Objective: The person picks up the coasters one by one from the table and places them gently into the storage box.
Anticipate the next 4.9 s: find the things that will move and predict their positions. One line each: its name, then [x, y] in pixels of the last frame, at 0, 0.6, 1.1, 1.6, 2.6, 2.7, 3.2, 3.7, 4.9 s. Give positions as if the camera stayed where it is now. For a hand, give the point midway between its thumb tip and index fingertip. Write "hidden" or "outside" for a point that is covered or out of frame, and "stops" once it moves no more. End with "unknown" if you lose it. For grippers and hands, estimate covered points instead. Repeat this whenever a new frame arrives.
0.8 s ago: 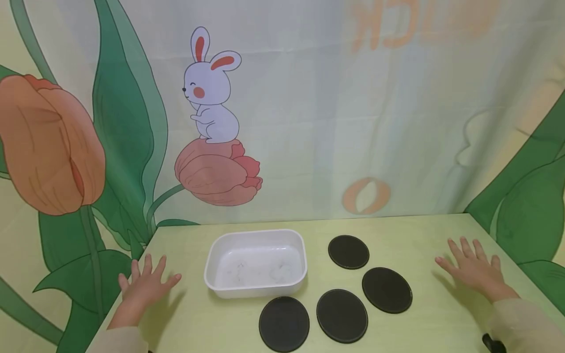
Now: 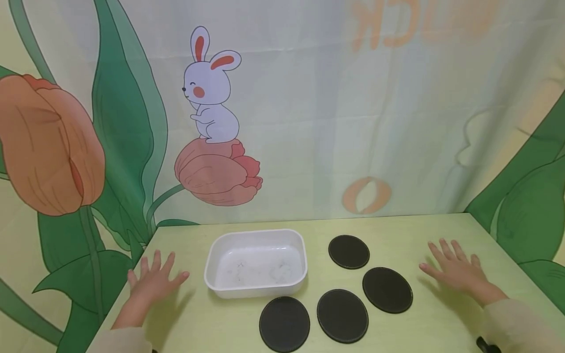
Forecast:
round black coaster: [388, 290] [388, 290] [388, 290] [388, 290] [388, 292] [388, 291] [387, 292] [389, 289] [350, 267]
left hand: [190, 256] [210, 251] [216, 245] [215, 250] stops
right hand: [414, 246] [393, 248] [381, 254] [380, 258] [382, 269] [382, 269] [383, 268] [385, 263] [356, 246]

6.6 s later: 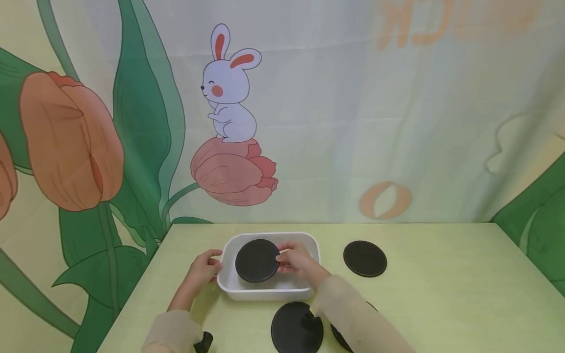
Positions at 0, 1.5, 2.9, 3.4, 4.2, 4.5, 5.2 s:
right hand: [277, 249] [283, 252] [345, 268] [351, 283] [350, 294] stops

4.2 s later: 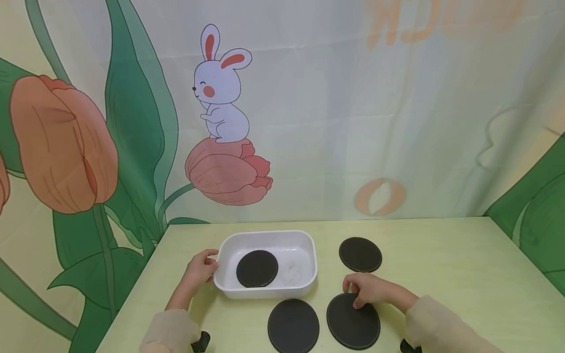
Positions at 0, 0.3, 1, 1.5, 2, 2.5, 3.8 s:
round black coaster: [353, 321] [354, 320] [353, 320] [354, 319] [354, 319] [345, 314] [282, 261]
right hand: [345, 289] [347, 290] [348, 290] [349, 285] [351, 283] [346, 280] [298, 245]

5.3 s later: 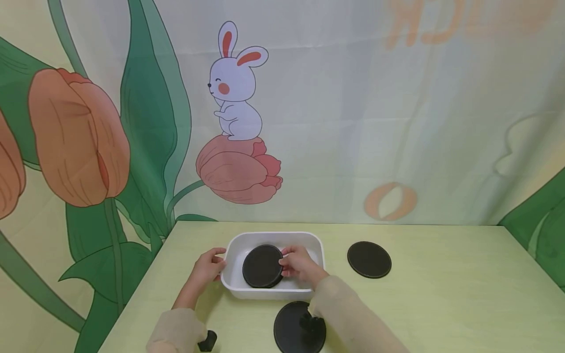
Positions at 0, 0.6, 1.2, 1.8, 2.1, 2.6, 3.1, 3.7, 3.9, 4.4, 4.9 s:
round black coaster: [263, 266] [263, 268] [263, 269] [254, 271] stops
right hand: [280, 252] [284, 254] [284, 256] [277, 256] [277, 258] [280, 259] [290, 258] [300, 275] [307, 284] [323, 294] [317, 298]

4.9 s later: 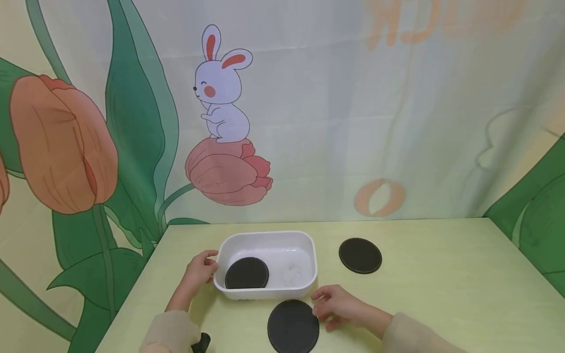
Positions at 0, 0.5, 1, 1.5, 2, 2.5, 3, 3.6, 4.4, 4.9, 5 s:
round black coaster: [293, 327] [293, 327] [293, 328] [295, 332] [298, 333] [300, 336] [297, 342] [260, 289] [246, 263] [243, 268] [243, 268]
right hand: [309, 295] [306, 300] [307, 304] [309, 305] [310, 306] [312, 307] [306, 307] [279, 265] [267, 249] [263, 254] [263, 254]

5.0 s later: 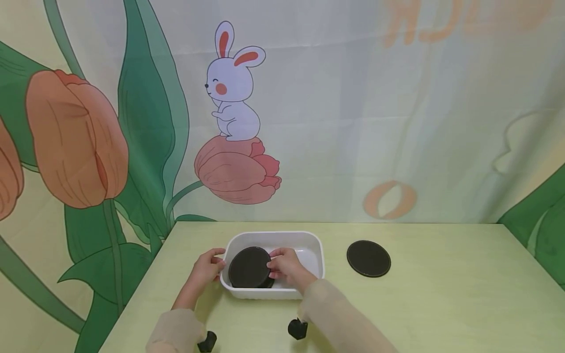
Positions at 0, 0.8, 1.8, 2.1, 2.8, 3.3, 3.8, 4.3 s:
right hand: [269, 254] [277, 260] [306, 233] [332, 226] [358, 230] [363, 234] [364, 241] [364, 247]

